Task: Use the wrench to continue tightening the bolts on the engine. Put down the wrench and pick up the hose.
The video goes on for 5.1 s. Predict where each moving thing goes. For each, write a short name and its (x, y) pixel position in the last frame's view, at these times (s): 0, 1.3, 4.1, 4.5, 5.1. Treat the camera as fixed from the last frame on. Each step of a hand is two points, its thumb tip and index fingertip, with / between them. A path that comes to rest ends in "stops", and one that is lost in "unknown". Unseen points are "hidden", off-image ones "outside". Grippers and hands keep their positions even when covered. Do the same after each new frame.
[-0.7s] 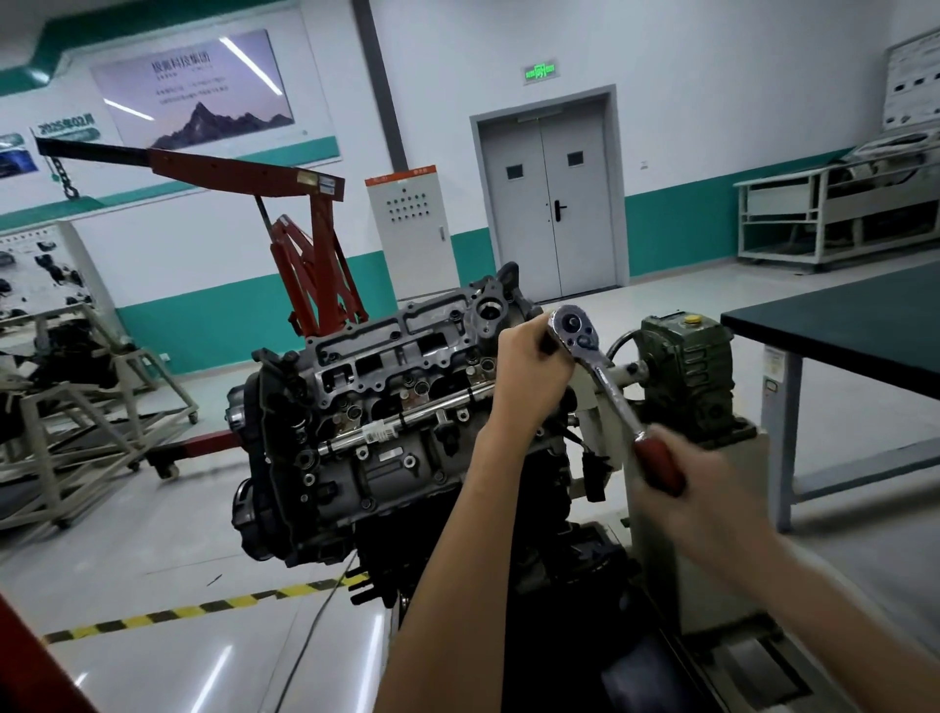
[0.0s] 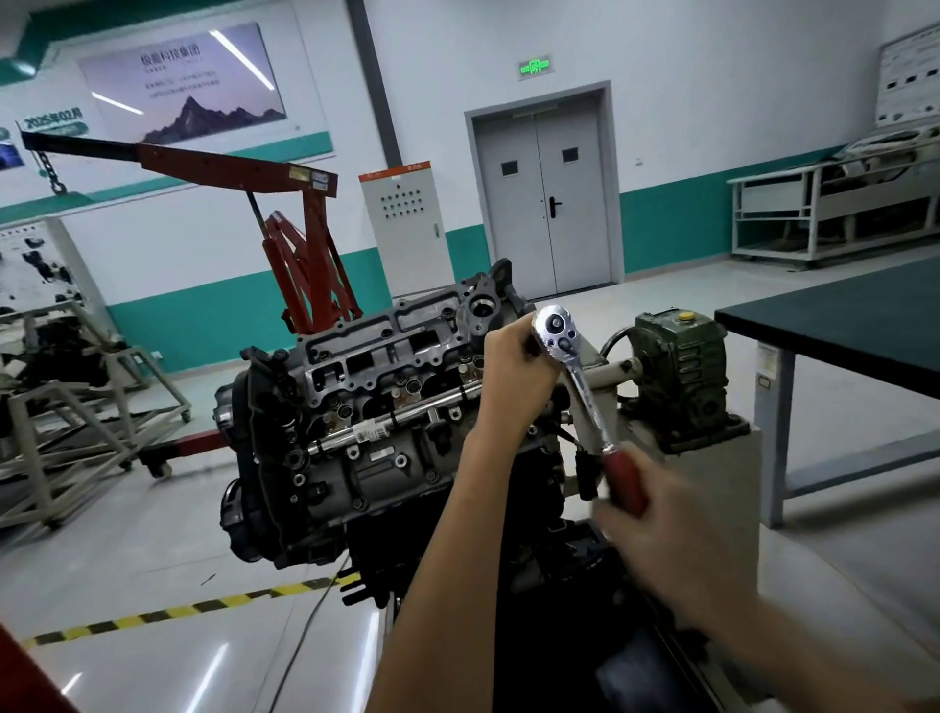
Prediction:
ratchet wrench with red handle and extension socket: (590, 404) (574, 391) outside outside hidden
left hand: (557, 340)/(556, 361) (520, 344)/(528, 346) unknown
right hand: (587, 505)/(596, 492) (559, 430)/(580, 481) outside outside outside

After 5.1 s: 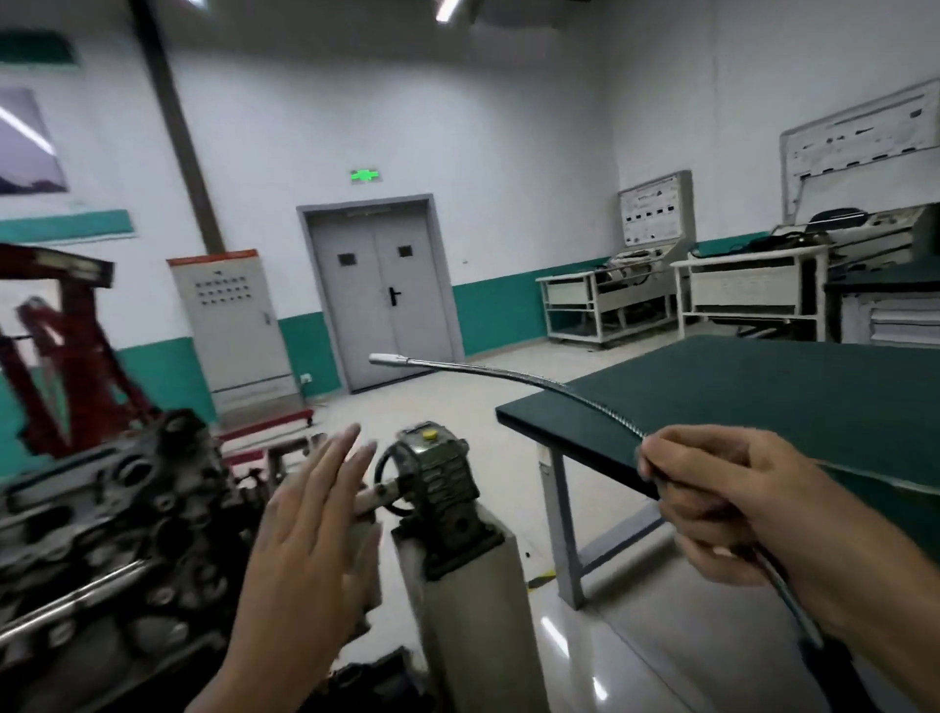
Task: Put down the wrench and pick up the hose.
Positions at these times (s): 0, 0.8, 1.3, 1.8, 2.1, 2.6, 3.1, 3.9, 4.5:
flexible metal hose tool with black handle: (671, 468) (332, 637) (306, 617) (259, 625) (264, 598) (273, 561) (217, 549) (137, 627) (25, 650)
small spark plug: hidden hidden hidden hidden hidden hidden hidden (32, 554) outside
left hand: (373, 522)/(359, 441) (194, 590)/(203, 546) (151, 562)/(177, 541) (151, 537)/(162, 543) (149, 533)/(153, 543) (140, 518)/(153, 507) (123, 552)/(120, 524) (39, 547)/(68, 574) outside/(13, 639)
right hand: (643, 453)/(646, 489) (106, 588)/(112, 683) (104, 516)/(127, 600) (71, 511)/(90, 582) (56, 494)/(65, 573) (49, 484)/(77, 536) (76, 456)/(86, 537) outside/(2, 596) (34, 549)/(35, 557)

